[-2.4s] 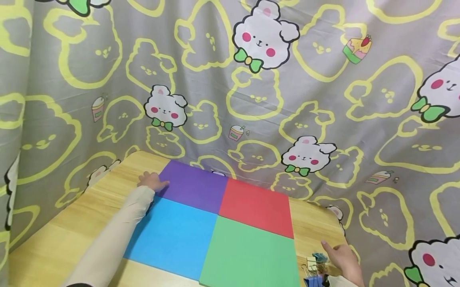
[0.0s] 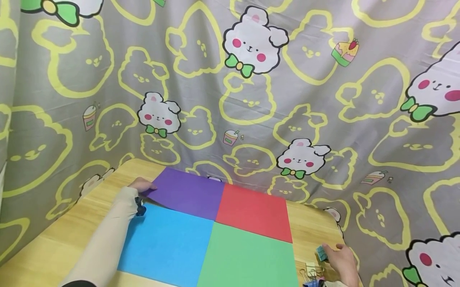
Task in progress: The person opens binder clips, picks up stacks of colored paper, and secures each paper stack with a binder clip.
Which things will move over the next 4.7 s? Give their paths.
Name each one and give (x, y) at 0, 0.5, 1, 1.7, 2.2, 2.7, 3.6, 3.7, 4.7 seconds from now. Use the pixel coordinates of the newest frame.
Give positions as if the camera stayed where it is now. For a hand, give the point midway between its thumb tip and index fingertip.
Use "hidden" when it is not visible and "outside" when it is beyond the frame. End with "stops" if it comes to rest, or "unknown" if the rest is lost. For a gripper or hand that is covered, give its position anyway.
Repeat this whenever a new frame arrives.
purple paper stack: (186, 193) (186, 193) (185, 192) (182, 185) (188, 182) (198, 194) (207, 196) stops
teal binder clip: (321, 253) (324, 250) (321, 247) (316, 241) (312, 239) (310, 237) (297, 217) (297, 217) (292, 214)
left hand: (151, 188) (151, 187) (152, 189) (147, 186) (151, 186) (160, 193) (169, 194) stops
right hand: (332, 249) (330, 246) (326, 243) (321, 237) (318, 236) (317, 234) (306, 219) (305, 219) (301, 216)

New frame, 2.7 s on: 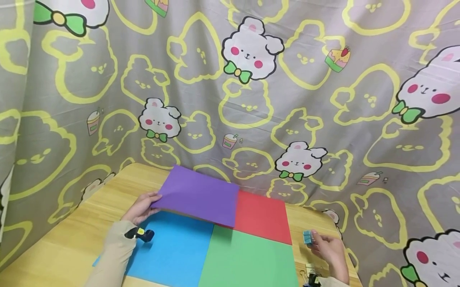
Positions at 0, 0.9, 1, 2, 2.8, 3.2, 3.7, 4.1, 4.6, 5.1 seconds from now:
purple paper stack: (198, 196) (207, 198) (208, 198) (207, 198) (210, 198) (210, 197) (211, 196) stops
teal binder clip: (308, 237) (296, 218) (295, 218) (291, 215) (293, 215) (296, 216) (293, 217) (290, 215) (284, 215) (281, 214)
left hand: (161, 195) (170, 197) (170, 197) (169, 195) (171, 195) (171, 194) (172, 194) stops
right hand: (315, 234) (304, 219) (304, 220) (299, 216) (303, 214) (304, 218) (301, 217) (299, 217) (293, 217) (289, 214)

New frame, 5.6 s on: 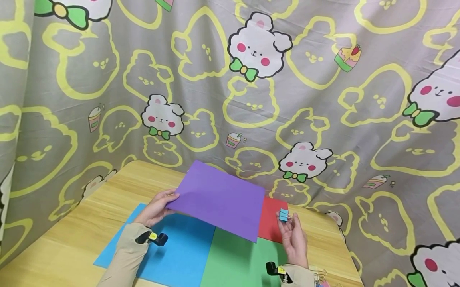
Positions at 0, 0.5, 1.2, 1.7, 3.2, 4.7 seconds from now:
purple paper stack: (218, 199) (220, 200) (224, 201) (226, 201) stops
teal binder clip: (284, 215) (282, 215) (277, 214) (274, 213) (269, 211) (268, 211)
left hand: (181, 194) (182, 194) (185, 195) (188, 196) stops
right hand: (292, 214) (290, 214) (285, 213) (284, 213) (279, 212) (278, 211)

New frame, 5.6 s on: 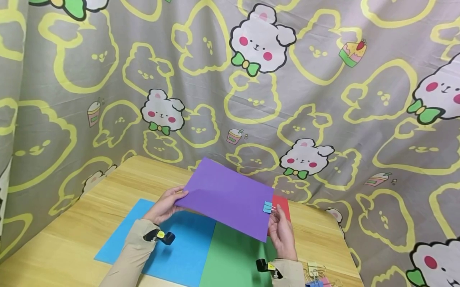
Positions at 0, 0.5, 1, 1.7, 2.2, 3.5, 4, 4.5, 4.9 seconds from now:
purple paper stack: (227, 198) (227, 197) (228, 198) (228, 198) (228, 198) (227, 205) (214, 189) (201, 181) (194, 186)
teal binder clip: (267, 207) (268, 207) (269, 206) (269, 206) (271, 204) (268, 207) (254, 190) (240, 183) (230, 187)
left hand: (189, 191) (189, 191) (189, 190) (190, 191) (190, 191) (190, 194) (178, 184) (167, 178) (161, 181)
right hand: (276, 208) (277, 209) (277, 210) (277, 206) (268, 208) (260, 213) (246, 196) (232, 190) (224, 196)

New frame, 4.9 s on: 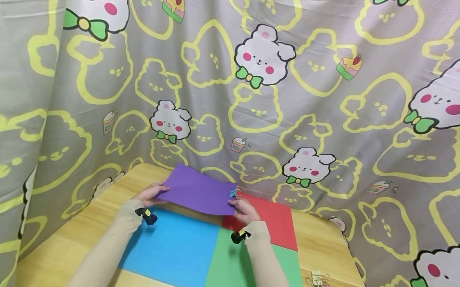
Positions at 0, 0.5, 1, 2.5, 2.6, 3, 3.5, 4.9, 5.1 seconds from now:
purple paper stack: (199, 191) (193, 194) (190, 195) (193, 193) stops
teal binder clip: (234, 193) (226, 196) stops
left hand: (167, 186) (163, 187) (161, 190) (147, 191) (146, 193) (147, 204) (150, 214) (139, 219) (138, 223)
right hand: (228, 201) (222, 206) (222, 205) (263, 199) (269, 203) unknown

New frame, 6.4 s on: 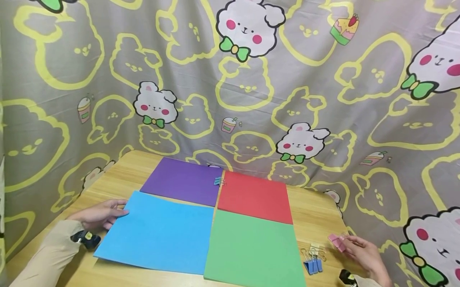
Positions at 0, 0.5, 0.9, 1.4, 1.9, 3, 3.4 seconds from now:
blue paper stack: hidden hidden hidden (161, 221) (174, 210) (196, 201) (198, 199)
pink binder clip: (337, 242) (338, 241) (335, 236) (332, 231) (328, 225) (318, 218) (314, 215)
right hand: (341, 241) (346, 232) (346, 231) (345, 226) (337, 220) (328, 216) (323, 214)

